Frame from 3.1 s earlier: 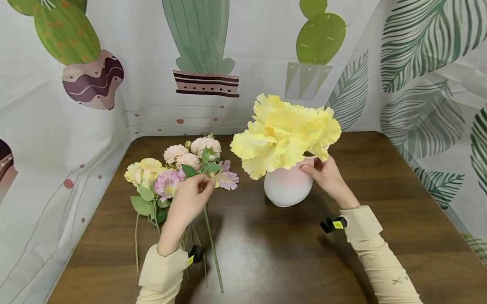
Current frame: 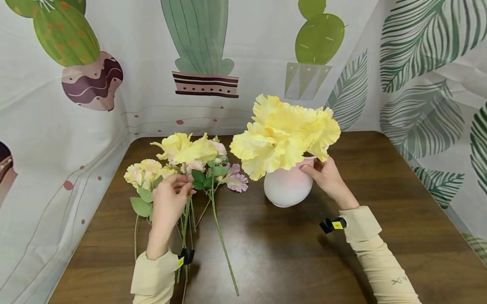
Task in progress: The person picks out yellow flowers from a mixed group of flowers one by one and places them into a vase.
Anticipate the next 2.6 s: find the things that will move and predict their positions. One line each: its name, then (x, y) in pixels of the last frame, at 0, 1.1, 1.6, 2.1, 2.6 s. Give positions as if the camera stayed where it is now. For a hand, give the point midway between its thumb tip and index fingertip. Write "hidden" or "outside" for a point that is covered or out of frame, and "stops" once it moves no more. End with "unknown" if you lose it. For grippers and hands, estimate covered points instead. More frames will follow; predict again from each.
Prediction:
yellow iris flower: (185, 152) (146, 151) (146, 156) (147, 158) (157, 157)
left hand: (186, 181) (173, 171) (174, 170) (179, 171) (191, 167)

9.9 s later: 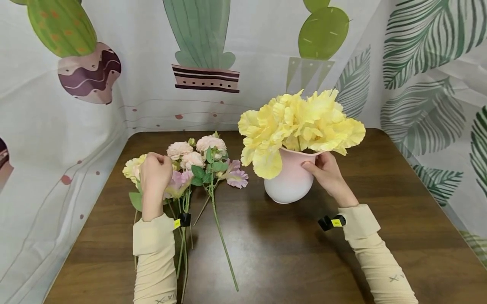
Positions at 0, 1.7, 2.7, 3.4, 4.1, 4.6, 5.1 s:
yellow iris flower: (133, 169) (143, 167) (87, 128) (109, 115) (130, 105) (132, 104) (132, 98)
left hand: (161, 159) (141, 198) (114, 159) (142, 149) (160, 142) (168, 137) (173, 134)

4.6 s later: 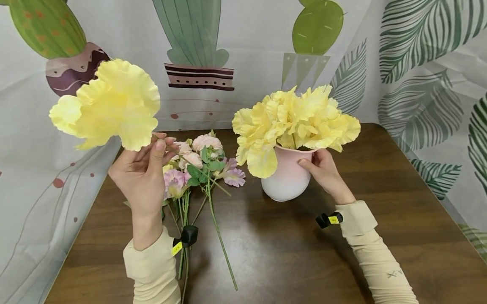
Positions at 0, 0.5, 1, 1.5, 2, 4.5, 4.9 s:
yellow iris flower: (110, 107) (109, 101) (116, 100) (117, 91) (103, 85) (280, 145) (283, 144)
left hand: (160, 138) (164, 136) (173, 137) (184, 135) (187, 125) (268, 149) (282, 151)

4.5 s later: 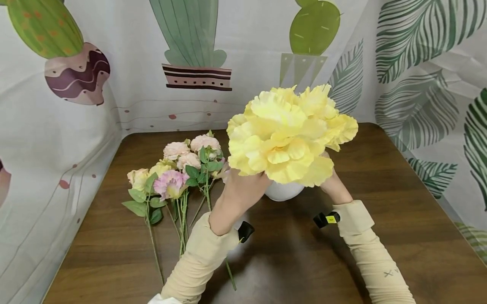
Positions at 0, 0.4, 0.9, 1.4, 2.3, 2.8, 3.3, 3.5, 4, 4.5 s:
left hand: (266, 149) (280, 151) (270, 157) (277, 143) (261, 161) (210, 165) (159, 163) (149, 166) (154, 179) (157, 190)

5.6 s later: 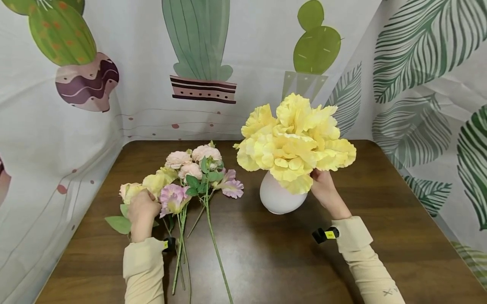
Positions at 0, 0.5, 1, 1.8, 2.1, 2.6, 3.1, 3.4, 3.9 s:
yellow iris flower with leaf: (155, 172) (152, 170) (138, 154) (123, 142) (118, 136) (106, 146) (103, 147) (99, 150) (124, 149)

